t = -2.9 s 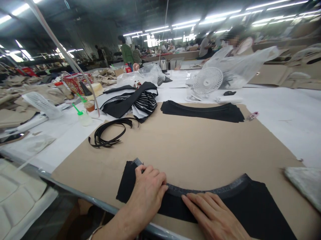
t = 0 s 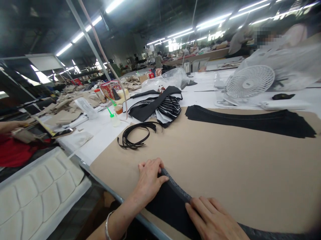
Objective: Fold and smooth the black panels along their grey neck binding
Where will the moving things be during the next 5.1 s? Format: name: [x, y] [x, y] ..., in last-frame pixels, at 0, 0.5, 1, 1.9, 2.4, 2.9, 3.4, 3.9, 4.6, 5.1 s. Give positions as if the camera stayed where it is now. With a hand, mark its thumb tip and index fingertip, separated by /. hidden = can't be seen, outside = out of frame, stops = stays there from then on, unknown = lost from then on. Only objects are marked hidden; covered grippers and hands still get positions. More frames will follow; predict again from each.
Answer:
black curved panel with grey binding: [213, 228] [205, 220] [201, 219] [211, 226] [207, 223] [204, 221] [200, 217] [198, 215] stops
left hand: [165, 176]/[164, 171] [162, 177]/[166, 178] [158, 184]/[166, 176] [162, 177]/[167, 176] [163, 173]/[167, 178] [156, 175]/[165, 179] [149, 173]/[161, 175] [152, 171]/[160, 171] [156, 166]/[161, 169] [156, 170]/[160, 170]
right hand: [195, 210]/[185, 206] [180, 202]/[173, 191] [180, 204]/[171, 193] [172, 184]/[169, 181] [174, 184]/[168, 184] [175, 193]/[165, 184] [170, 187]/[164, 182] [169, 183]/[161, 175] [167, 183]/[161, 173] [170, 187]/[161, 174]

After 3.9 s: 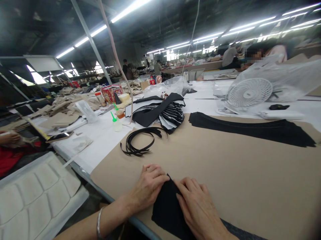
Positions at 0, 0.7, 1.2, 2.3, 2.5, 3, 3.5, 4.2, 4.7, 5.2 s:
black curved panel with grey binding: [218, 231] [217, 229] [218, 229] [220, 231] [225, 236] outside outside outside outside outside
left hand: [163, 180]/[172, 181] [166, 175]/[171, 179] [166, 179]/[170, 179] [161, 180]/[173, 176] [165, 183]/[176, 179] [170, 199]/[180, 185] [183, 204]/[193, 200] [183, 203]/[194, 210] [186, 202]/[204, 212] [182, 221]/[198, 210]
right hand: [181, 194]/[172, 185] [178, 194]/[172, 183] [182, 199]/[171, 184] [182, 200]/[171, 186] [183, 196]/[174, 184] [188, 201]/[184, 193] [197, 209]/[192, 202] [205, 219]/[199, 214] [209, 219]/[199, 215] [215, 227]/[199, 219]

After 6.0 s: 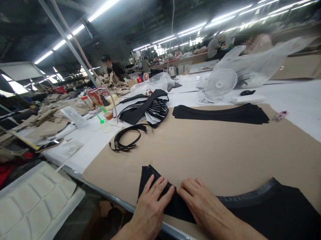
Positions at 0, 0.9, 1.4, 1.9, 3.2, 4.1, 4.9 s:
black curved panel with grey binding: [206, 211] [210, 214] [209, 216] [215, 218] [221, 220] [225, 222] [232, 221]
left hand: [160, 201]/[175, 188] [180, 197]/[193, 200] [186, 203]/[197, 196] [188, 207]/[201, 200] [200, 215]/[216, 203] [204, 215]/[217, 210] [223, 220]/[234, 207]
right hand: [188, 198]/[178, 197] [201, 202]/[199, 201] [209, 204]/[208, 211] [225, 206]/[225, 218] [244, 212]/[247, 221] [245, 213]/[247, 221] [251, 222]/[247, 211]

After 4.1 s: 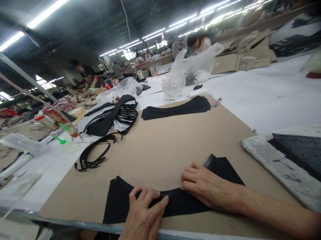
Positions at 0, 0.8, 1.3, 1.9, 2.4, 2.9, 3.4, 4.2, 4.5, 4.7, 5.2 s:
black curved panel with grey binding: [173, 202] [176, 200] [180, 202] [179, 201] [176, 202] [173, 201] [172, 201] [168, 199] [167, 198] [168, 197] [166, 196]
left hand: [158, 203]/[168, 194] [169, 201]/[176, 187] [176, 196]/[186, 188] [180, 199]/[190, 185] [187, 200]/[198, 185] [190, 198]/[201, 185] [195, 196]/[207, 187] [200, 192]/[213, 184] [203, 193]/[214, 185] [203, 194]/[215, 185] [210, 195]/[222, 183]
right hand: [186, 189]/[189, 194] [191, 194]/[188, 186] [193, 190]/[193, 192] [200, 188]/[201, 192] [206, 189]/[210, 194] [214, 188]/[209, 187] [219, 186]/[218, 189] [225, 182]/[222, 185] [228, 184]/[223, 187] [231, 184]/[225, 186] [241, 185]/[230, 185]

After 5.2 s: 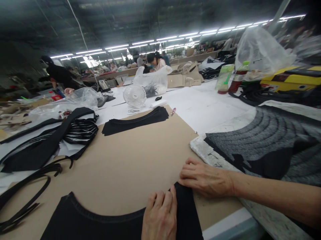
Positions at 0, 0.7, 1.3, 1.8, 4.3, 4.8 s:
black curved panel with grey binding: [123, 228] [124, 229] [127, 227] [133, 226] [144, 145] [136, 125]
left hand: [169, 204]/[177, 187] [167, 207]/[172, 191] [161, 214]/[168, 192] [135, 216]/[146, 201] [94, 141]/[93, 140] [108, 125]/[107, 120]
right hand: [189, 184]/[183, 187] [193, 187]/[173, 183] [192, 186]/[173, 182] [178, 193]/[163, 192] [158, 130]/[157, 135] [147, 114]/[148, 110]

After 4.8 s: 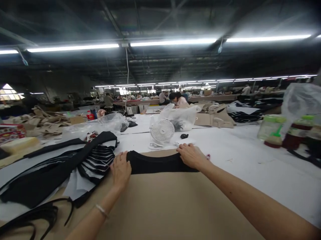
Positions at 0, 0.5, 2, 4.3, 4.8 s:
left hand: [130, 161]/[129, 154] [163, 196]/[164, 189] unknown
right hand: [178, 157]/[178, 152] outside unknown

